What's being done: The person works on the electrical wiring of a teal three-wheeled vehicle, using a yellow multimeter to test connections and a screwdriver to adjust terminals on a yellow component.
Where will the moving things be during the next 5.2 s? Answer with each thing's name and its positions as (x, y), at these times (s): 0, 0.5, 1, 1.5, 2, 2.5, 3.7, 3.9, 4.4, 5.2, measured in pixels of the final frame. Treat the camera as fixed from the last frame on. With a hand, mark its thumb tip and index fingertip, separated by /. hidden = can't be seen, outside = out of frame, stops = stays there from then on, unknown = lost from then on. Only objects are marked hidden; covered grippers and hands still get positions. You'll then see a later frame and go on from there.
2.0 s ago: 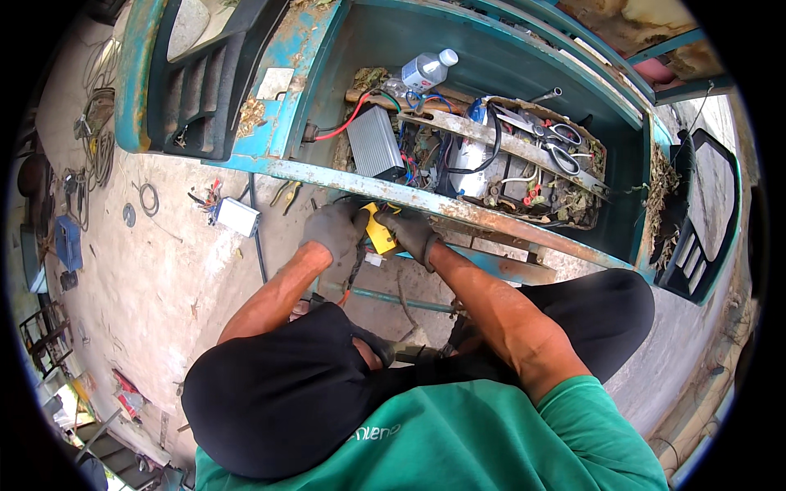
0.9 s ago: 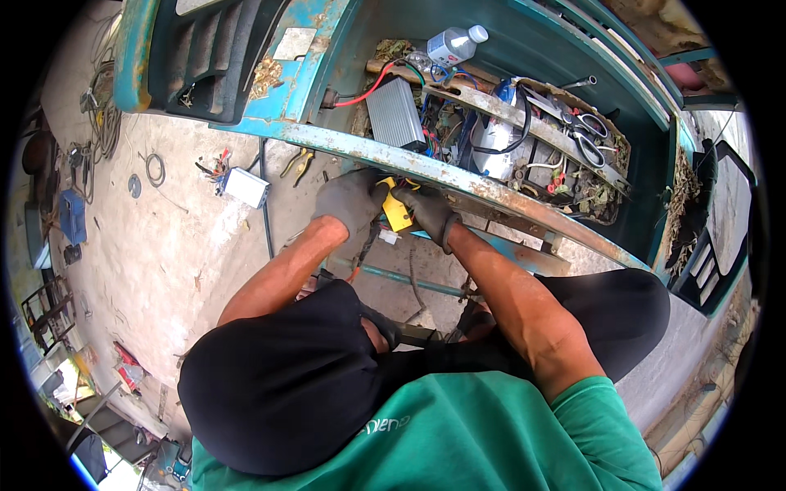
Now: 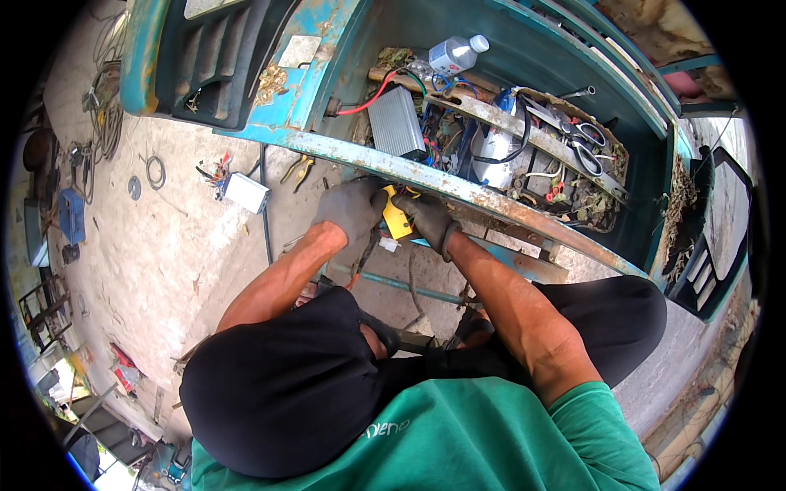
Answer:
yellow plastic terminal cover: (394, 216) (393, 216) (389, 217) (385, 219) (384, 219) (377, 216) (388, 212) (383, 210) (381, 194) (381, 193)
screwdriver with yellow and black handle: hidden hidden hidden hidden (344, 218) hidden (367, 254) hidden hidden hidden
left hand: (383, 197)/(376, 191) (382, 195)/(372, 196) (377, 196)/(367, 199) (379, 198)/(366, 200) (363, 224)/(353, 230) (555, 138)/(533, 120) (397, 269)/(404, 253) (389, 235)/(387, 225) (408, 229)/(399, 224) (404, 227)/(399, 222)
right hand: (395, 198)/(393, 204) (393, 197)/(390, 204) (390, 199)/(388, 202) (382, 201)/(379, 195) (382, 202)/(379, 199) (376, 196)/(376, 187) (388, 197)/(384, 195) (385, 197)/(380, 202) (394, 195)/(383, 199) (397, 195)/(389, 200)

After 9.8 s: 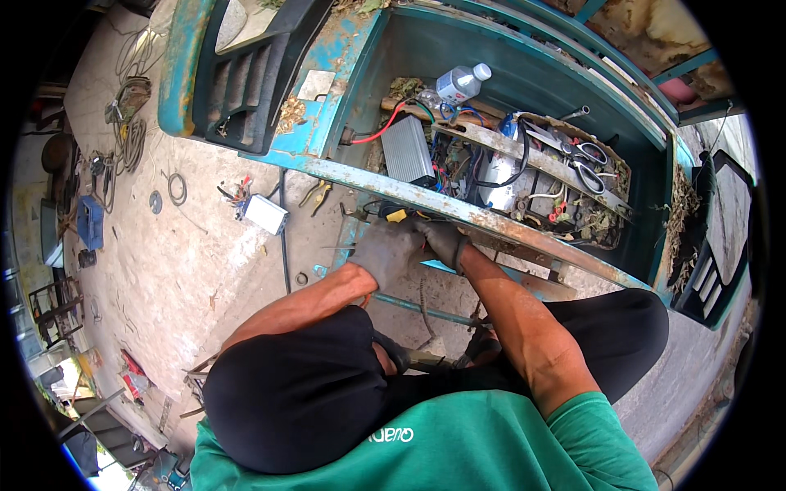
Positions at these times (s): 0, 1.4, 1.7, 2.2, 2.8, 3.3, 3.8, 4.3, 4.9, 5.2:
yellow plastic terminal cover: (398, 217) (399, 217) (397, 218) (396, 216) (395, 237) hidden hidden hidden (412, 239) (395, 228)
screwdriver with yellow and black handle: hidden hidden hidden hidden (494, 134) (538, 143) (569, 151) (591, 158) stops
left hand: (417, 253)/(413, 246) (421, 253)/(414, 246) (421, 251)/(415, 244) (414, 251)/(410, 248) (531, 163)/(525, 154) (551, 154)/(545, 148) (611, 203)/(616, 189) (467, 259)/(488, 238) (422, 257)/(407, 207) (404, 247)/(383, 200)
right hand: (412, 219)/(404, 226) (413, 219)/(404, 226) (413, 220)/(405, 225) (406, 218)/(399, 224) (394, 219)/(389, 213) unknown

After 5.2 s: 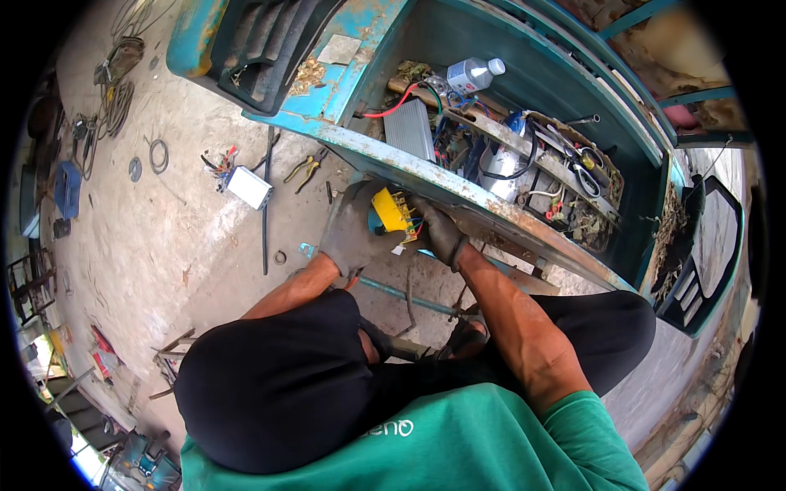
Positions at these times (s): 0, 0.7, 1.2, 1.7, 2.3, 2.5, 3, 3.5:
yellow plastic terminal cover: (388, 210) (372, 254) (458, 269) (581, 169) (573, 179) stops
metal T-handle socket wrench: (582, 120) (582, 120) (582, 120) (582, 120) (563, 109) (577, 106) (611, 72) (372, 245)
left hand: (395, 230)/(378, 181) (375, 283)/(367, 222) (395, 297)/(400, 229) (390, 288)/(398, 259) (386, 281)/(395, 260) (378, 284)/(385, 261) (350, 251)/(357, 213) (272, 271)/(313, 258)
right hand: (415, 198)/(399, 200) (413, 227)/(416, 255) (478, 272)/(478, 265) (585, 187)/(592, 183) (571, 110)/(570, 111) (590, 91)/(587, 98) unknown

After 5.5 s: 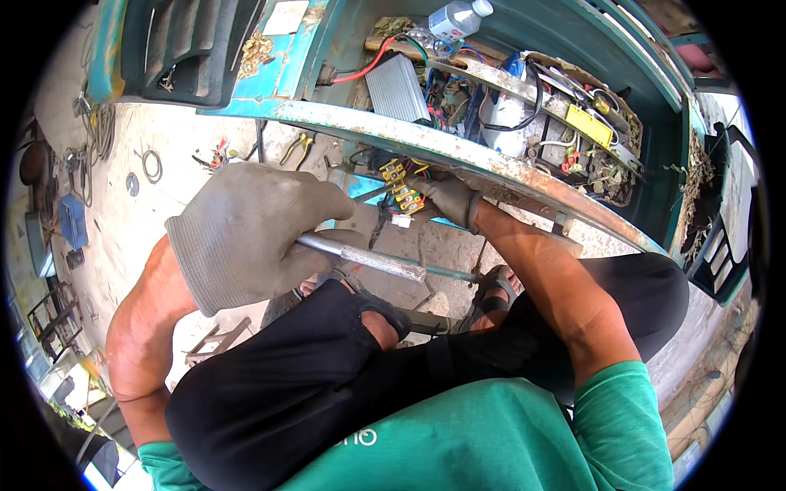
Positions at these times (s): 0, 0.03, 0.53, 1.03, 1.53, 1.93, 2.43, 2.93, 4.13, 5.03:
metal T-handle socket wrench: (350, 206) (351, 203) (342, 187) (318, 200) (334, 222) (353, 232) (368, 214) (326, 200) (351, 250) (365, 230)
left hand: (337, 252)/(343, 212) (339, 248)/(344, 210) (304, 143)/(346, 195) (238, 187)/(291, 226) (291, 224)/(320, 266) (348, 280)/(339, 278) (349, 219)/(348, 254) (229, 163)/(284, 200) (315, 241)/(306, 299) (332, 233)/(314, 284)
right hand: (408, 176)/(402, 177) (408, 177)/(402, 177) (407, 173)/(400, 178) (404, 177)/(395, 186) (405, 169)/(394, 184) (402, 171)/(394, 186) (402, 171)/(394, 187) (401, 172)/(391, 188) (402, 169)/(392, 184) (396, 170)/(385, 182)

